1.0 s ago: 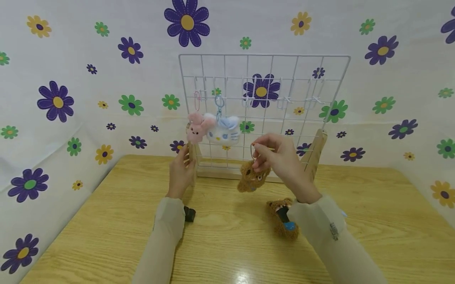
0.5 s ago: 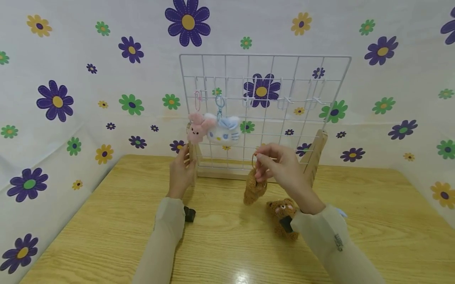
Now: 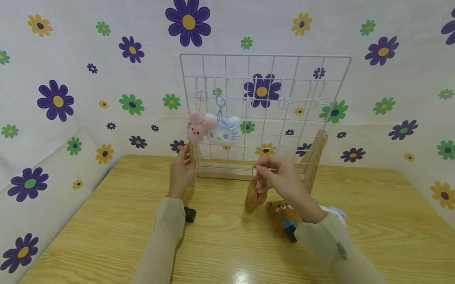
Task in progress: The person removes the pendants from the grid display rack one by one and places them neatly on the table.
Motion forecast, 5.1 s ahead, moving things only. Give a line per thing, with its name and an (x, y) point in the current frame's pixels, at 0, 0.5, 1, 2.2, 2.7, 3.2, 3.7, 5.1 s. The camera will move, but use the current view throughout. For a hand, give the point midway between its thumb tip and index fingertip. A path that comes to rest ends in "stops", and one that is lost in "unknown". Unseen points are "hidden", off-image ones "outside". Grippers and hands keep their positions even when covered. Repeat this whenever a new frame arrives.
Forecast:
brown teddy bear plush pendant: (255, 196) (257, 211) (252, 211) (248, 214) (253, 219) stops
right hand: (255, 168) (260, 181) (253, 185) (253, 205) (256, 207) (255, 186) (260, 171) (253, 128)

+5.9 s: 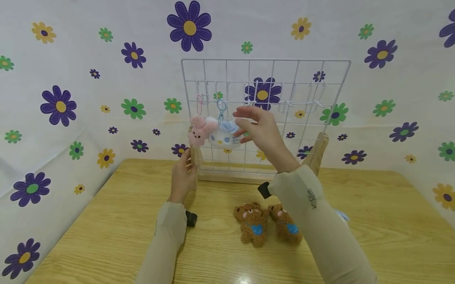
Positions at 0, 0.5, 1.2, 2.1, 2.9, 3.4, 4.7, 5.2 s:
white Hello Kitty plush pendant: (225, 135) (225, 135) (221, 136) (220, 136) (215, 147) (218, 152) (228, 172) (227, 181)
right hand: (237, 115) (230, 112) (224, 107) (225, 110) (224, 114) (226, 124) (235, 143) (234, 154)

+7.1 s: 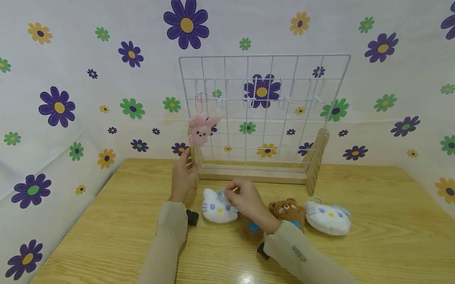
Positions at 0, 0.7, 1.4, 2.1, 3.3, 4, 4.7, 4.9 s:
white Hello Kitty plush pendant: (219, 207) (221, 221) (219, 214) stops
right hand: (227, 191) (224, 200) (229, 181) (230, 142) (212, 116) (204, 108) (198, 106) (196, 107)

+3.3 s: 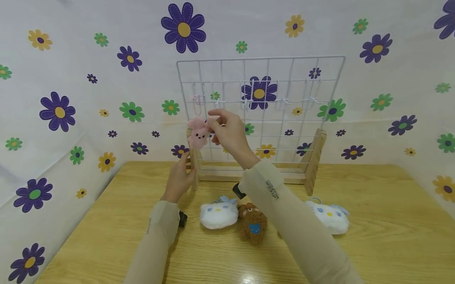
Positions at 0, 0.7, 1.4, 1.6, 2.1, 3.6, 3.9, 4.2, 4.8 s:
pink rabbit plush pendant: (199, 134) (199, 134) (196, 135) (195, 135) (189, 141) (196, 167) (198, 172) (199, 176) (198, 190)
right hand: (210, 118) (202, 111) (196, 108) (194, 109) (188, 110) (194, 138) (196, 143) (198, 149) (197, 166)

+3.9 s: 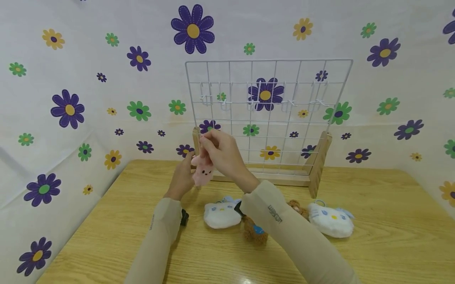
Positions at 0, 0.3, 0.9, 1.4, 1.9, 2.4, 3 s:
pink rabbit plush pendant: (203, 171) (204, 175) (203, 189) (193, 205) stops
right hand: (203, 143) (205, 148) (202, 165) (194, 180) (194, 186) (201, 188) (238, 172)

